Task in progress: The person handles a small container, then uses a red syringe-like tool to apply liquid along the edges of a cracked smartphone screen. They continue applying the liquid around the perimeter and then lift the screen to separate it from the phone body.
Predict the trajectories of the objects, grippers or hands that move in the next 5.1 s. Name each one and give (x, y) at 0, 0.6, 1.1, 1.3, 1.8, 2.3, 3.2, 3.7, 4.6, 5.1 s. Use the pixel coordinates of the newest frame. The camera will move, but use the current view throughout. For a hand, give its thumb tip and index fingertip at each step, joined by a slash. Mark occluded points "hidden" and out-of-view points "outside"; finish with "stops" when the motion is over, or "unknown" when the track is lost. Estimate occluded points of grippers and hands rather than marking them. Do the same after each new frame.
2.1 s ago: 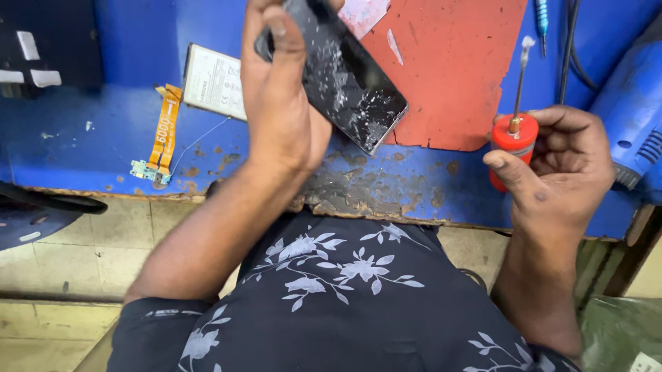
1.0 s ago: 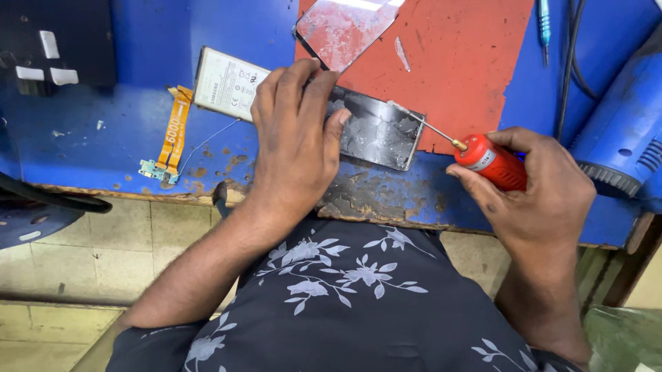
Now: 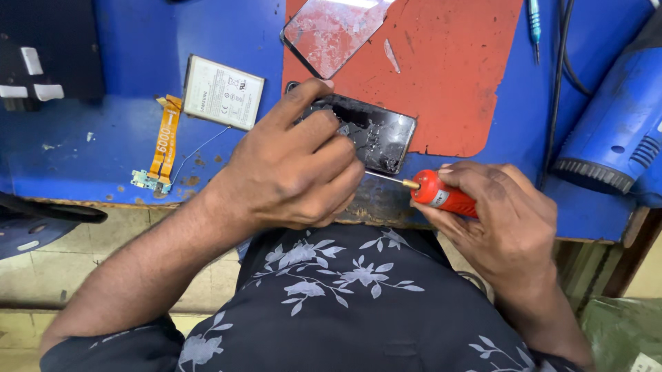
red rotary tool with thin metal rod: (446, 195) (499, 170) (497, 167) (494, 164) (493, 167) (492, 168) (488, 170) (492, 169) (486, 177) (484, 180)
left hand: (349, 172)/(323, 168) (310, 34)/(318, 24) (310, 36)/(335, 19) (348, 103)/(366, 68) (374, 181)/(413, 94) (375, 180)/(413, 96) (376, 179)/(413, 89) stops
right hand: (415, 202)/(452, 176) (470, 168)/(509, 141) (467, 170)/(505, 143) (465, 168)/(500, 144) (464, 169)/(498, 146) (464, 172)/(497, 147) (463, 176)/(493, 149) (465, 173)/(498, 149) (459, 179)/(490, 157) (459, 183)/(488, 161)

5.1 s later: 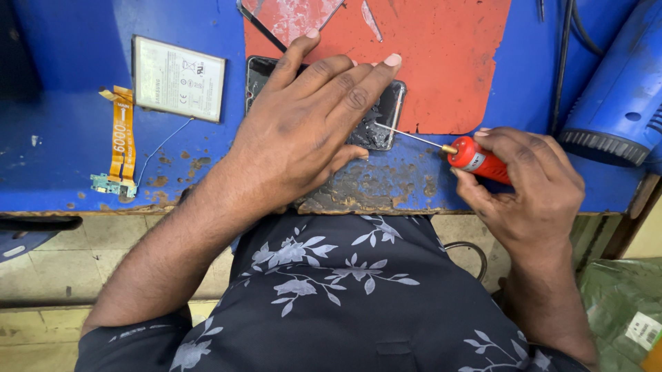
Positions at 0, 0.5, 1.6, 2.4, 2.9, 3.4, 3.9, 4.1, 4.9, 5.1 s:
black smartphone screen with glue residue: (325, 103) (324, 102) (324, 98) (322, 98) (322, 98) (322, 98) (319, 95) (338, 112) (346, 113) (348, 112)
red rotary tool with thin metal rod: (482, 160) (477, 165) (472, 169) (477, 179) (514, 202) (513, 170) (491, 155) (477, 150) (468, 149) (467, 148)
left hand: (361, 162)/(391, 59) (360, 159)/(392, 58) (366, 148)/(389, 50) (373, 172)/(388, 140) (290, 216)/(261, 202) (294, 29)/(314, 7) (319, 145)/(328, 57) (341, 157)/(337, 74) (352, 156)/(337, 78) (351, 155)/(339, 76)
right hand: (455, 164)/(486, 139) (453, 167)/(481, 144) (450, 169)/(479, 147) (449, 183)/(482, 155) (479, 204)/(531, 176) (478, 164)/(528, 143) (456, 154)/(501, 134) (448, 151)/(489, 130) (443, 150)/(481, 120) (443, 150)/(481, 119)

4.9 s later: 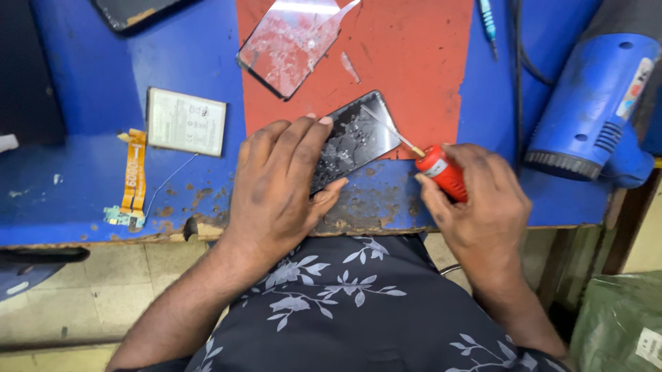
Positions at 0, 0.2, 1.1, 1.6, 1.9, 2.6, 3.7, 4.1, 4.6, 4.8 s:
red rotary tool with thin metal rod: (443, 174) (442, 173) (442, 182) (438, 186) (436, 188) (434, 192) (446, 193) stops
right hand: (422, 176)/(451, 148) (422, 176)/(451, 148) (421, 186)/(449, 158) (417, 190)/(445, 164) (414, 192)/(443, 166) (411, 197)/(441, 171) (423, 194)/(452, 170) stops

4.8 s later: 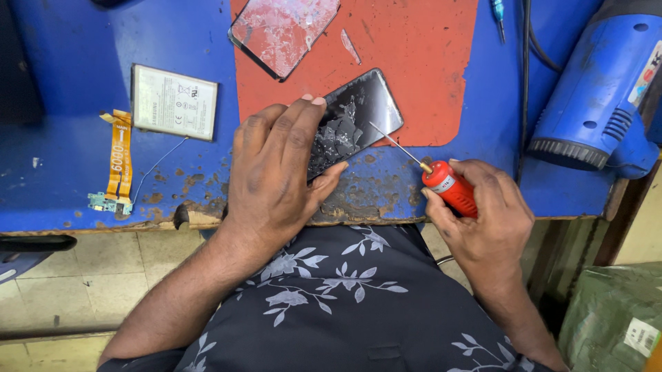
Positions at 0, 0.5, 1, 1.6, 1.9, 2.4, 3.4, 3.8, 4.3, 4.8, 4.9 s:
red rotary tool with thin metal rod: (451, 189) (434, 169) (428, 172) (426, 175) (426, 176) (427, 178) (427, 185) (427, 188) stops
right hand: (427, 188)/(458, 165) (413, 172)/(442, 145) (408, 174)/(435, 147) (406, 176)/(433, 150) (406, 178)/(432, 152) (407, 182)/(433, 155) (406, 189)/(432, 164) (407, 192)/(431, 166) stops

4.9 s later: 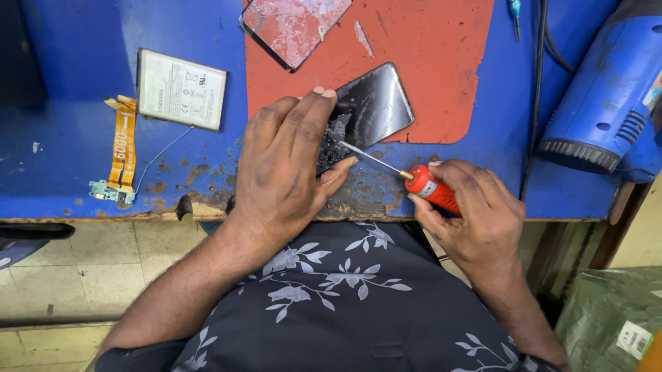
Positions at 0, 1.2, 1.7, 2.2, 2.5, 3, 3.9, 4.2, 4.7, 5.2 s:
red rotary tool with thin metal rod: (434, 190) (443, 259) (471, 167) (440, 170) (440, 174) (441, 178) (434, 183) stops
left hand: (351, 164)/(328, 93) (320, 279)/(304, 267) (268, 73)/(298, 32) (310, 183)/(288, 105) (317, 186)/(294, 112) (324, 185)/(299, 112) (328, 186)/(302, 116) stops
right hand: (415, 190)/(440, 167) (444, 262)/(443, 230) (438, 175)/(481, 145) (416, 172)/(447, 147) (416, 176)/(447, 151) (418, 180)/(449, 156) (411, 185)/(441, 160) (415, 187)/(444, 163) (417, 186)/(447, 162) (414, 190)/(443, 167)

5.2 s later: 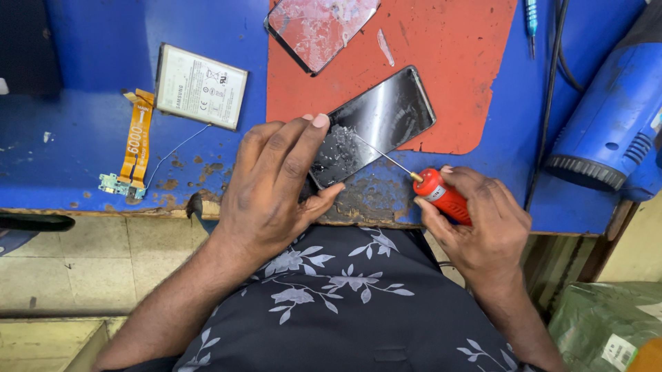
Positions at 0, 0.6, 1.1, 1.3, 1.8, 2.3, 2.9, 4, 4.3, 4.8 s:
black smartphone screen with glue residue: (367, 130) (368, 129) (368, 128) (368, 127) (368, 126) (372, 120) (373, 118) stops
red rotary tool with thin metal rod: (444, 196) (445, 202) (447, 204) (446, 206) (444, 206) (443, 206) (439, 209) (431, 215) stops
left hand: (340, 188)/(320, 118) (340, 187)/(320, 117) (343, 189)/(320, 118) (343, 190)/(319, 118) (343, 186)/(319, 114) (358, 186)/(326, 119) stops
right hand: (420, 198)/(452, 177) (420, 201)/(452, 181) (421, 204)/(454, 184) (420, 206)/(453, 186) (421, 205)/(451, 186) (421, 209)/(450, 187) (416, 212)/(445, 189) (409, 215)/(435, 194) stops

